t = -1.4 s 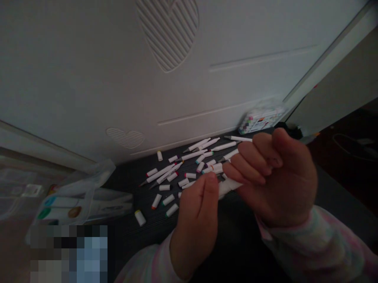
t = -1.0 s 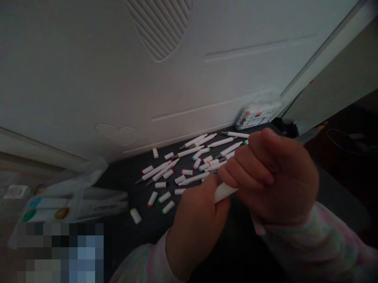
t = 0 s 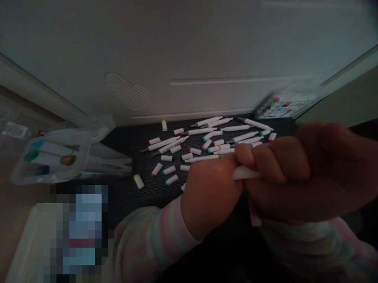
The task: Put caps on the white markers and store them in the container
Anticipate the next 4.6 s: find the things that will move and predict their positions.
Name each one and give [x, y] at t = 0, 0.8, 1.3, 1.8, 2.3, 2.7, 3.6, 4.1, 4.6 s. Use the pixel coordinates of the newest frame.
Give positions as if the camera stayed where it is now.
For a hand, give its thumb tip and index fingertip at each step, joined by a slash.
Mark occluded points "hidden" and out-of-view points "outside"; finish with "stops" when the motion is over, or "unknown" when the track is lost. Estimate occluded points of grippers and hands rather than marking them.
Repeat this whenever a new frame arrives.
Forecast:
white marker with yellow tip: [269, 171] [267, 153] [272, 153] [211, 93] [122, 58] [124, 59] [128, 62] [129, 59] [130, 59]
left hand: [241, 165]/[244, 170] [245, 171]/[240, 174] [250, 172]/[244, 180] [212, 131]/[198, 161] [153, 95]/[158, 138] [155, 98]/[161, 138] [157, 100]/[163, 136] stops
right hand: [327, 121]/[319, 166] [293, 103]/[300, 145] [302, 98]/[311, 142] [281, 101]/[263, 100] [209, 161]/[206, 164] [213, 162]/[209, 161] [205, 167]/[203, 165] [200, 169]/[198, 163] [200, 169]/[196, 168]

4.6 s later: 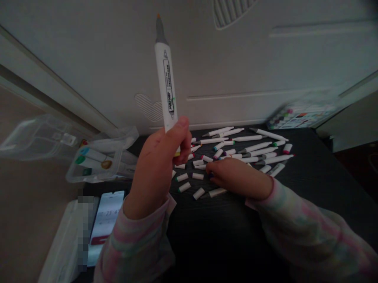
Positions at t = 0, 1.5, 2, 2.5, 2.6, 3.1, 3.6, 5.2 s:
white marker with yellow tip: [168, 92] [155, 82] [152, 83] [151, 84] [151, 84] [153, 84] [153, 84] hidden
left hand: [185, 120]/[187, 149] [175, 114]/[181, 148] [174, 112]/[176, 149] [172, 111]/[175, 150] [172, 111]/[176, 149] [175, 114]/[176, 150] [174, 114]/[175, 149] unknown
right hand: [213, 178]/[209, 176] [231, 154]/[233, 154] [237, 156]/[233, 155] [233, 155]/[232, 154] [233, 155]/[232, 154] [230, 151]/[228, 149] [230, 150]/[230, 147] [214, 161]/[215, 160]

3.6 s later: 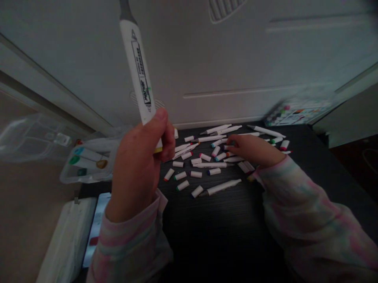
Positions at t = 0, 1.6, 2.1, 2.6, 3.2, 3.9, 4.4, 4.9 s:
white marker with yellow tip: [140, 79] hidden [141, 79] [147, 81] [152, 82] [141, 78] [140, 83] [140, 87]
right hand: [227, 148]/[228, 145] [211, 158]/[212, 158] [214, 172]/[213, 168] [213, 171]/[215, 169] [212, 171]/[214, 170] [229, 154]/[230, 154] [273, 131]/[271, 134] [252, 169]/[249, 169]

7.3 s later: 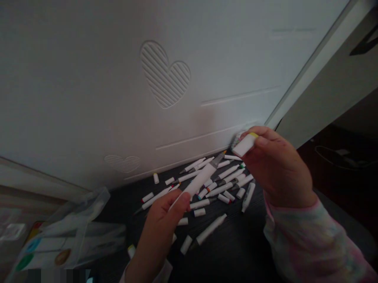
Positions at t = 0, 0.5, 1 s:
white marker with yellow tip: [193, 189] [192, 193] [181, 193]
white cap with yellow end: [245, 145] [227, 157] [223, 166]
left hand: [188, 192]/[185, 214] [192, 196]/[188, 215] [185, 199]/[181, 202]
right hand: [254, 138]/[252, 135] [233, 152]/[234, 147] [227, 168]/[229, 160]

